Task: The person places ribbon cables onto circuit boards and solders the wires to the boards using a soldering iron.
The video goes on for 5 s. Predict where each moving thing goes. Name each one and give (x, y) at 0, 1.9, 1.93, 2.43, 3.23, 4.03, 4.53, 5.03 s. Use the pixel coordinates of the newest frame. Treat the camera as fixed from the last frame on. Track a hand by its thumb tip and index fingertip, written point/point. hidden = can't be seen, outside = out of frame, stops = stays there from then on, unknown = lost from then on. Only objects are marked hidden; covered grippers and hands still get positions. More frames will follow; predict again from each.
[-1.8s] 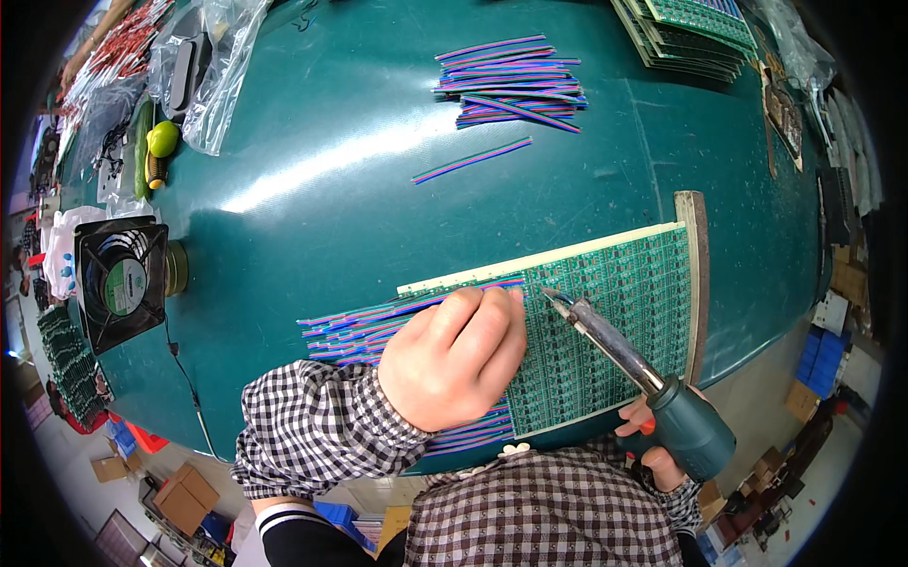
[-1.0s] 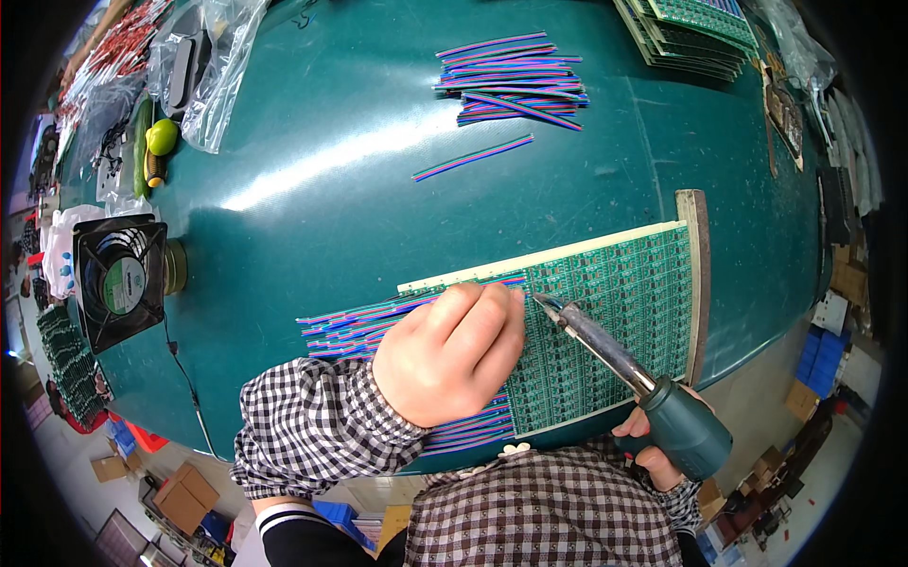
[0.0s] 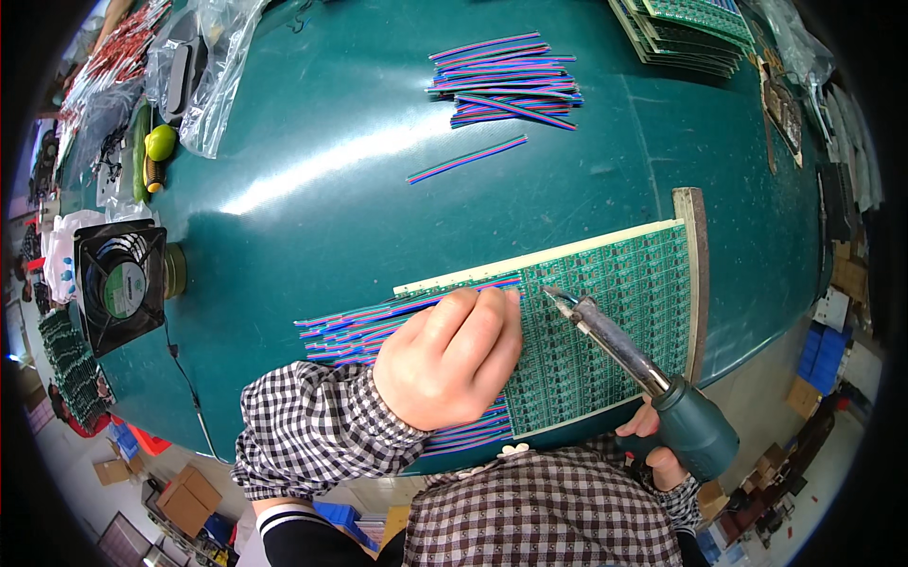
green soldering gun: (670, 395) (712, 373) (712, 373) (688, 394) (665, 402) stops
left hand: (485, 333)/(510, 294) (487, 348)/(512, 303) (486, 349)/(511, 304) (492, 341)/(508, 310) (484, 348)/(516, 311) (490, 348)/(513, 311) stops
right hand: (634, 463)/(641, 409) (707, 444)/(674, 374) (707, 444)/(675, 374) (673, 455)/(653, 402) (633, 468)/(637, 419) (621, 463)/(624, 428) (635, 462)/(635, 416) (626, 467)/(628, 427)

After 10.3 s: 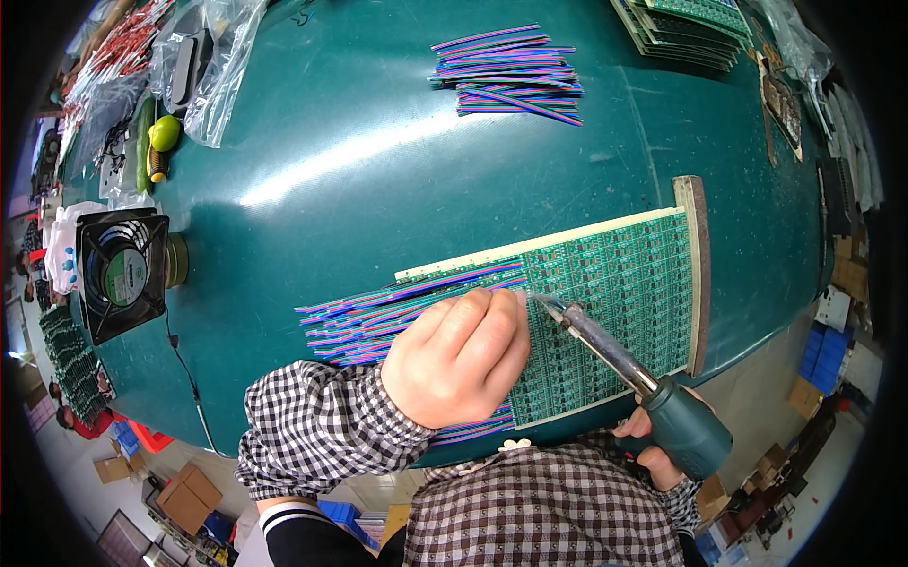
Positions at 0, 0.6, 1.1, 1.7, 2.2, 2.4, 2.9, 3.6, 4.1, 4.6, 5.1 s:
green soldering gun: (658, 395) (714, 361) (776, 287) (762, 267) (752, 192) (763, 231) (770, 268) (739, 357) (673, 404) (653, 404) (654, 404)
multicolored ribbon cable: (524, 103) (524, 103) (524, 103) hidden hidden hidden (448, 184) hidden hidden hidden hidden
left hand: (497, 325)/(516, 299) (492, 329)/(516, 299) (410, 333)/(447, 300) (522, 126)/(522, 108) (521, 109)/(527, 84) (497, 127)/(499, 111) (442, 201)/(451, 178) (505, 339)/(530, 306) (499, 344)/(517, 308) stops
right hand: (623, 460)/(627, 423) (725, 416)/(682, 361) (787, 307)/(756, 285) (773, 288)/(741, 269) (769, 223)/(729, 204) (787, 267)/(749, 238) (779, 291)/(752, 270) (740, 414)/(707, 350) (648, 471)/(652, 398) (619, 467)/(628, 424) (614, 468)/(626, 424)

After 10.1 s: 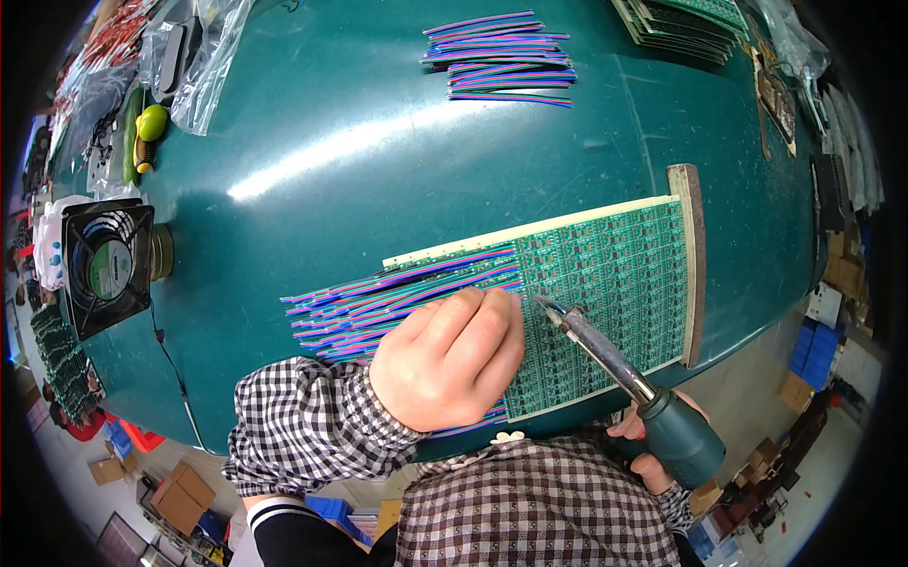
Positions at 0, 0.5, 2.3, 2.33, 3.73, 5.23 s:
green soldering gun: (655, 403) (710, 358) (746, 277) (746, 276) (742, 332) (643, 405)
multicolored ribbon cable: (511, 98) (511, 98) (500, 243) (492, 250) (482, 269) hidden
left hand: (485, 336)/(510, 303) (471, 345)/(501, 306) (491, 257)/(494, 229) (483, 263)/(488, 237) (452, 302)/(500, 263) (490, 349)/(512, 310)
right hand: (619, 468)/(621, 424) (720, 424)/(677, 381) (761, 292)/(725, 274) (757, 289)/(719, 271) (752, 375)/(711, 338) (610, 468)/(615, 425)

